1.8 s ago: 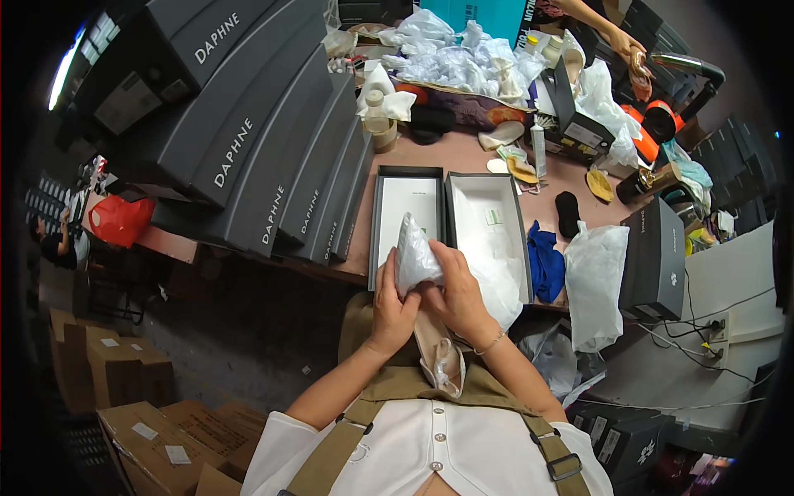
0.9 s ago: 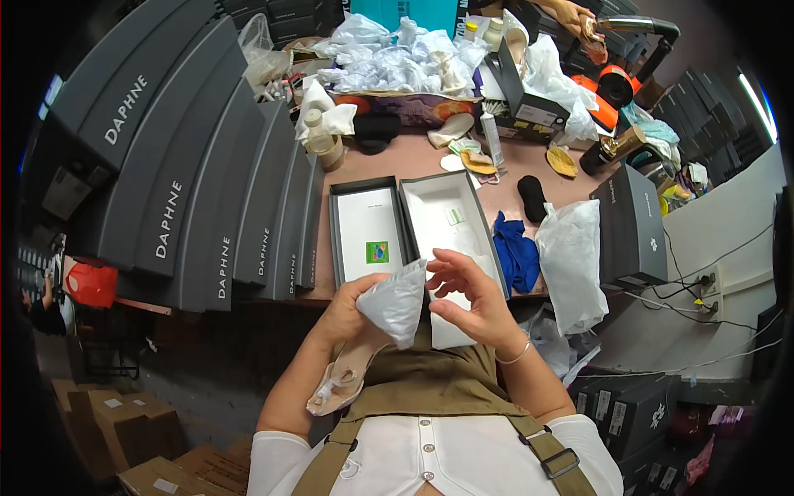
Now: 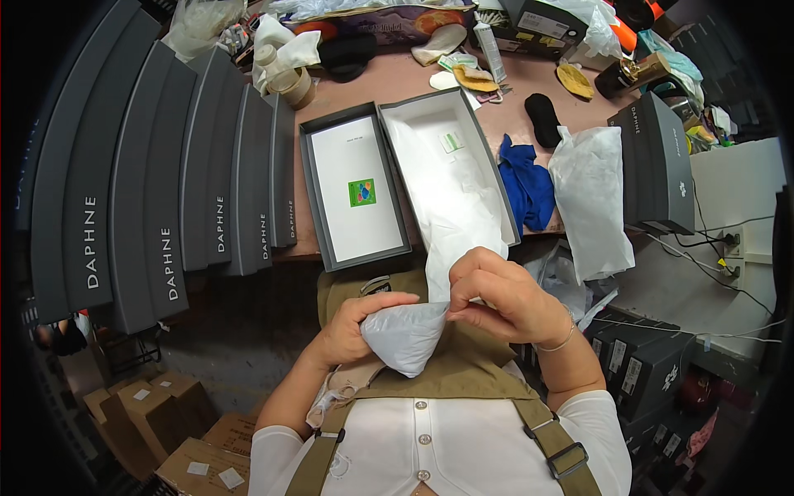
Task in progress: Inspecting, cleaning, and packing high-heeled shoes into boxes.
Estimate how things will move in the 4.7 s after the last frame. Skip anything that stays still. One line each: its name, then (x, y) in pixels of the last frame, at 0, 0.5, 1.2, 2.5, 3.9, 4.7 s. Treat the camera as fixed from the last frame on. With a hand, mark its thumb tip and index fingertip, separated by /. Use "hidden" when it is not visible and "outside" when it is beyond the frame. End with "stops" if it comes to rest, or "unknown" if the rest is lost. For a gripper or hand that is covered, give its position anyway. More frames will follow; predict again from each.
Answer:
silver high-heeled shoe: (385, 351) (354, 261) (568, 180) (559, 196) (550, 241) hidden
white dust bag: (464, 236) (464, 236) (464, 236) (469, 159) (507, 177) (488, 172)
left hand: (404, 335)/(414, 301) (347, 236)/(342, 192) (434, 155)/(434, 146) (418, 211)/(407, 199) (498, 278)/(555, 262) (490, 316)/(516, 311)
right hand: (454, 320)/(460, 309) (368, 249)/(374, 184) (617, 280)/(593, 213) (609, 250)/(567, 215) (579, 236)/(538, 214) (483, 200)/(459, 169)

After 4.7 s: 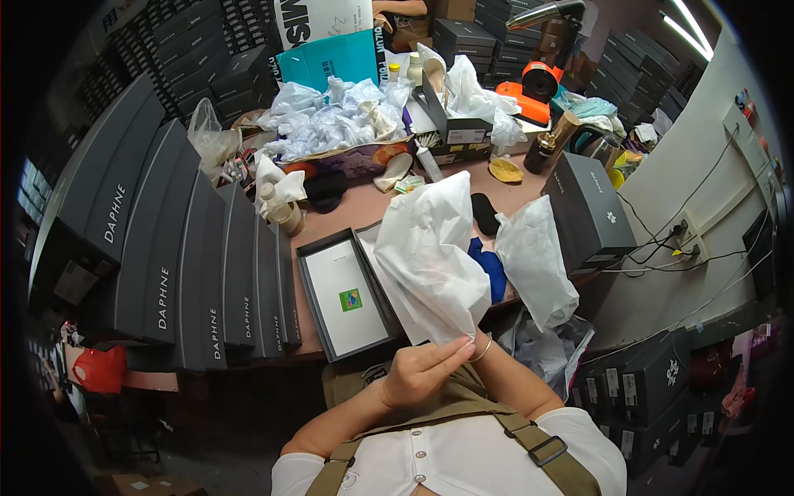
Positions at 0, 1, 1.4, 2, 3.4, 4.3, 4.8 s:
white dust bag: (431, 260) (446, 307) (533, 281) (423, 310) hidden hidden hidden
shoe in white dust bag: (536, 258) (536, 258) (536, 258) (536, 258) (521, 264) (419, 264) (407, 263)
white tissue sheet: (414, 249) (414, 249) (416, 279) (408, 260) (398, 264) hidden hidden
left hand: (455, 358)/(469, 345) (409, 317)/(423, 274) (408, 288)/(419, 277) (401, 267)/(413, 262) (490, 277)/(494, 243) (389, 240)/(368, 246) (419, 269)/(406, 255)
right hand: (437, 284)/(417, 266) (459, 325)/(438, 318) (523, 319)/(524, 297) (421, 333)/(427, 311) (514, 366)/(494, 351) (434, 288)/(442, 247) (439, 292)/(426, 255)

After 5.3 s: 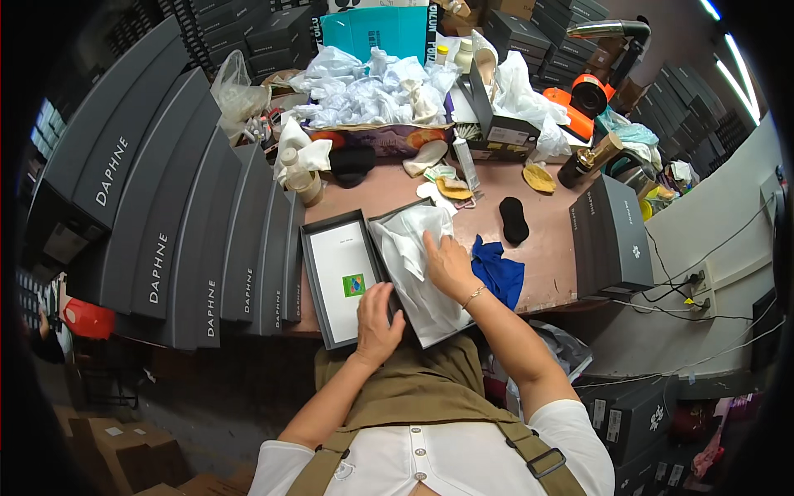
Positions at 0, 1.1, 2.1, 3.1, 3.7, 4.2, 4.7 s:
shoe in white dust bag: (419, 267) (421, 286) hidden hidden hidden hidden hidden
gray shoebox base: (422, 275) (422, 275) (416, 290) (489, 284) (564, 267) (562, 250) hidden
gray Daphne shoebox lid: (345, 278) (347, 277) (417, 280) (492, 279) (569, 262) (570, 246) hidden
left hand: (399, 313)/(389, 284) (406, 312)/(413, 304) (375, 289)/(375, 276) (465, 300)/(451, 261) (560, 261)/(536, 242) (499, 316)/(496, 327) (396, 332)/(399, 333)
right hand: (432, 257)/(429, 229) (438, 261)/(438, 245) (439, 289)/(451, 287) (534, 290)/(515, 280) (621, 271)/(605, 263) (555, 302)/(578, 273) (119, 247)/(74, 248)

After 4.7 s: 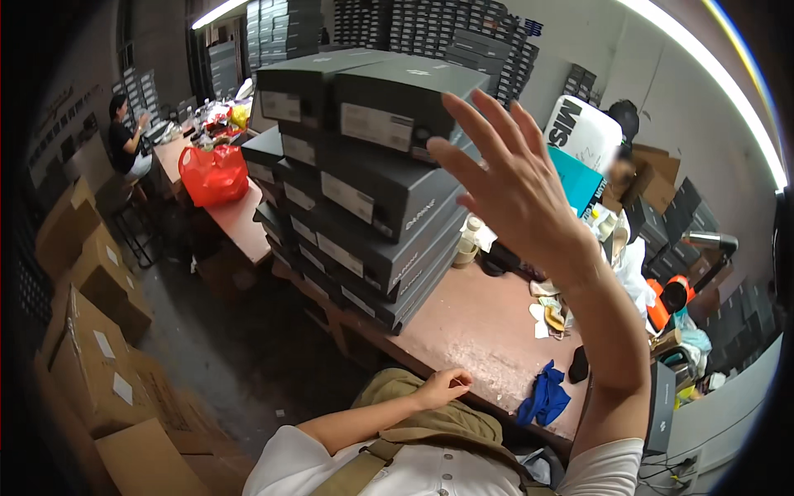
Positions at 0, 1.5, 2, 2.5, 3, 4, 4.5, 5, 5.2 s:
gray shoebox base: (397, 122) (397, 122) (534, 346) (514, 353) stops
gray Daphne shoebox lid: (409, 81) (489, 331) (441, 309) stops
green and white desiccant packet: hidden (492, 359) (492, 359) (486, 367) (483, 355) (471, 391) stops
white dust bag: hidden (527, 353) (527, 353) (527, 353) (520, 360) (561, 357) (563, 377) (514, 334) (486, 339)
left hand: (471, 385)/(469, 389) (447, 320)/(443, 299) (441, 291)/(449, 279) (469, 388)/(487, 368) (481, 355)/(477, 360) (440, 409)/(439, 409) (462, 403)/(479, 398) (469, 309)/(481, 310) (442, 299)/(458, 299)
right hand: (476, 184)/(453, 151) (477, 361)/(471, 354) (492, 386)/(504, 381) (478, 387)/(486, 390) (494, 384)/(492, 386) (560, 389)/(553, 380) (560, 402)/(554, 396) (521, 361)/(521, 348) (460, 381)/(465, 363)

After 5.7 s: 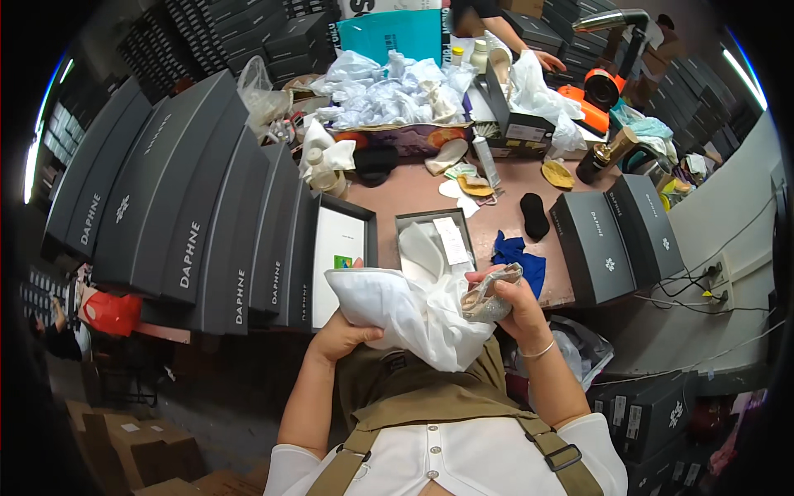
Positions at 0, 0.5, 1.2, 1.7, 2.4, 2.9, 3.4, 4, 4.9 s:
white dust bag: (409, 312) (344, 242) (366, 240) stops
silver rhinestone high-heeled shoe: (484, 298) (507, 246) (416, 335) (416, 342) (459, 337) (480, 330) (440, 313) (384, 331) (384, 363)
white tissue toe wrap: hidden (468, 214) (386, 280) (361, 274) (559, 354) hidden hidden hidden hidden
left hand: (388, 326)/(364, 264) (358, 296)/(361, 274) (376, 310)/(413, 297) (387, 301)/(430, 304) (444, 304)/(484, 325) (456, 300)/(492, 317) (408, 310)/(441, 300) (352, 315)/(405, 320) (386, 372)/(403, 370)
right hand: (496, 285)/(477, 277) (543, 275)/(546, 262) (408, 307)/(403, 299) (420, 292)/(412, 261) (564, 364)/(566, 364) (539, 370)/(538, 365) (418, 312)/(421, 281) (410, 344)/(404, 327) (421, 349)/(403, 318)

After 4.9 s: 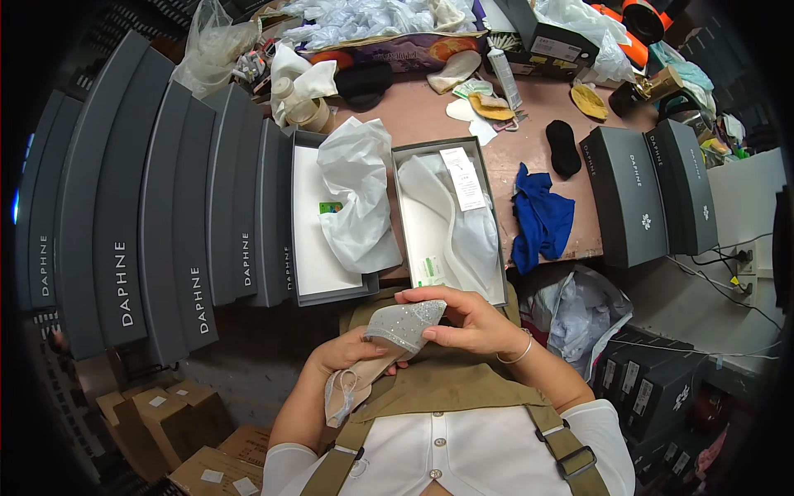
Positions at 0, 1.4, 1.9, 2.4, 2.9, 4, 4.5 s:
silver rhinestone high-heeled shoe: (382, 350) (345, 310) (361, 303) (423, 277) (416, 273) (316, 241) (316, 241)
left hand: (388, 347)/(408, 338) (380, 260)/(393, 275) (381, 252)/(401, 263) (347, 250)/(371, 228) (346, 242)/(364, 231) (413, 302)/(413, 288) (460, 192)/(473, 164)
right hand: (427, 334)/(404, 293) (453, 300)/(444, 288) (412, 376)/(400, 332) (529, 248)/(473, 256) (514, 252)/(457, 258) (467, 194)/(470, 175) (472, 240)/(464, 228)

